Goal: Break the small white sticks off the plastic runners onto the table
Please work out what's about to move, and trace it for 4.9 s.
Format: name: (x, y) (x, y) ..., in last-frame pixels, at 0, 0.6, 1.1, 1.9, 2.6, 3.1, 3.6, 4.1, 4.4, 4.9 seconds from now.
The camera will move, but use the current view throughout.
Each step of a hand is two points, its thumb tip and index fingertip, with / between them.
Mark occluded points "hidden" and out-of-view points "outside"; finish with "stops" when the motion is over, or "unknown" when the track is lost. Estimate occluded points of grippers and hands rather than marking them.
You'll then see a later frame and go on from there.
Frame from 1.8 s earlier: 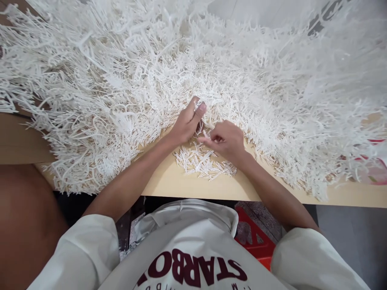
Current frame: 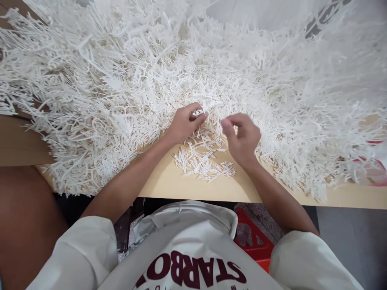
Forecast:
white branched plastic runner: (199, 115) (208, 116) (205, 124) (208, 117) (209, 115) (210, 119) (210, 119) (213, 124) stops
left hand: (210, 114)/(200, 119) (211, 123)/(207, 114) (202, 119)/(197, 119) (211, 121)/(204, 117) (209, 119)/(201, 115) (212, 124)/(207, 120) (214, 123)/(203, 127) (215, 129)/(201, 136) (213, 128)/(207, 132) (215, 127)/(204, 134)
right hand: (222, 124)/(220, 123) (224, 112)/(227, 120) (205, 140)/(210, 143) (218, 119)/(219, 127) (225, 114)/(218, 115) (219, 116)/(219, 122) (248, 102)/(247, 94) (219, 118)/(219, 120) (212, 123)/(214, 126) (252, 99)/(240, 109)

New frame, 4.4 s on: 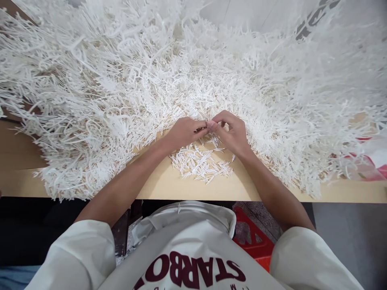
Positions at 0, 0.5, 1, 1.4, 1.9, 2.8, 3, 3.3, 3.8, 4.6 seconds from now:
white branched plastic runner: (207, 126) (209, 127) (211, 127) (211, 123) (202, 121) (198, 120) (198, 120) (197, 111) (213, 103) (248, 100)
left hand: (209, 128)/(204, 133) (211, 127)/(201, 134) (209, 128)/(204, 134) (207, 122)/(202, 131) (203, 118)/(200, 126) (203, 110)/(204, 90) (202, 105)/(196, 95) (186, 91)/(186, 97) (179, 86)/(199, 103) (206, 120)/(201, 112)
right hand: (209, 123)/(210, 126) (247, 99)/(236, 109) (214, 117)/(215, 128) (228, 108)/(218, 113) (241, 102)/(231, 109) (197, 138)/(202, 130) (206, 127)/(209, 130) (212, 126)/(217, 125) (233, 114)/(248, 89) (245, 103)/(247, 96)

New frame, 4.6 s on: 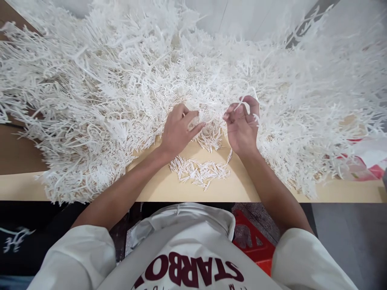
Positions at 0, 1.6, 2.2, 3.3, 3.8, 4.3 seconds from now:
white branched plastic runner: (242, 105) (238, 120) (233, 117) hidden hidden hidden
bunch of white plastic runners with sticks: (204, 115) (200, 125) (184, 121) (198, 116) (199, 121) (202, 119)
left hand: (203, 124)/(198, 115) (212, 124)/(209, 121) (185, 103)/(195, 104) (204, 123)/(203, 110) (213, 130)/(204, 122) (206, 121)/(197, 128)
right hand: (239, 107)/(241, 101) (217, 122)/(225, 123) (255, 101)/(255, 95) (213, 123)/(212, 119) (215, 121)/(216, 123) (233, 111)/(226, 105)

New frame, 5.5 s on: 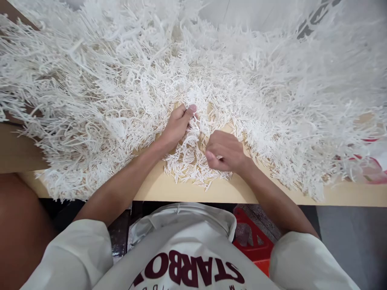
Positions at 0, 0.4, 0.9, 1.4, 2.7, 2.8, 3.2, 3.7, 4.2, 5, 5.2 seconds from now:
bunch of white plastic runners with sticks: (193, 119) (198, 123) (198, 123) (193, 114) (199, 113) (199, 113) (175, 103) (199, 110) (206, 118) (193, 105) (198, 111)
left hand: (198, 105)/(195, 118) (200, 108)/(196, 121) (205, 111)/(198, 124) (194, 102)/(193, 115) (204, 106)/(196, 123) (205, 108)/(196, 124) (175, 87)/(176, 105) (198, 102)/(196, 118) (203, 106)/(197, 122) (191, 96)/(192, 111) (198, 102)/(197, 117)
right hand: (207, 147)/(211, 153) (201, 129)/(205, 127) (205, 131)/(212, 140) (203, 157)/(212, 165) (210, 135)/(207, 140) (209, 136)/(208, 141) (206, 157)/(208, 163) (200, 135)/(202, 134) (207, 150)/(221, 162) (206, 136)/(215, 143) (204, 132)/(210, 136)

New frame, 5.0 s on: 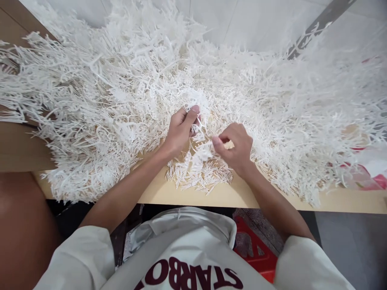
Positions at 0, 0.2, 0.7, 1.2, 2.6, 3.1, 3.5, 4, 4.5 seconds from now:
bunch of white plastic runners with sticks: (198, 114) (202, 119) (195, 115) (206, 120) (200, 125) (204, 125) stops
left hand: (197, 106)/(196, 119) (203, 112)/(201, 125) (192, 105)/(191, 118) (209, 118)/(207, 120) (210, 133)/(207, 137) (216, 133)/(209, 139) (214, 132)/(209, 139) (218, 136)/(211, 144) (216, 134)/(208, 142)
right hand: (209, 142)/(217, 149) (206, 139)/(212, 142) (215, 145)/(220, 152) (208, 136)/(212, 125) (222, 129)/(224, 142) (213, 136)/(215, 143) (212, 135)/(215, 142) (214, 138)/(219, 146) (211, 138)/(216, 145)

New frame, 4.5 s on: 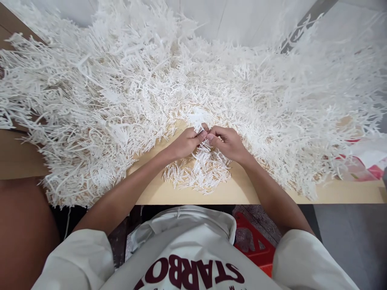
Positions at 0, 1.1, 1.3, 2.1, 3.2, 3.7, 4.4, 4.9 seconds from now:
bunch of white plastic runners with sticks: (200, 124) (194, 121) (196, 123) (197, 125) (191, 125) (194, 129) (189, 123) (176, 112)
left hand: (211, 132)/(204, 139) (212, 127)/(205, 135) (213, 130)/(206, 137) (216, 130)/(211, 139) (210, 125)/(203, 134) (211, 133)/(206, 135) (210, 125)/(205, 131) (198, 115)/(193, 123)
right hand: (207, 136)/(212, 143) (206, 135)/(210, 139) (206, 137)/(212, 142) (212, 141)/(218, 146) (204, 136)/(206, 135) (209, 137)/(215, 145) (204, 136)/(205, 135) (195, 162)/(204, 170)

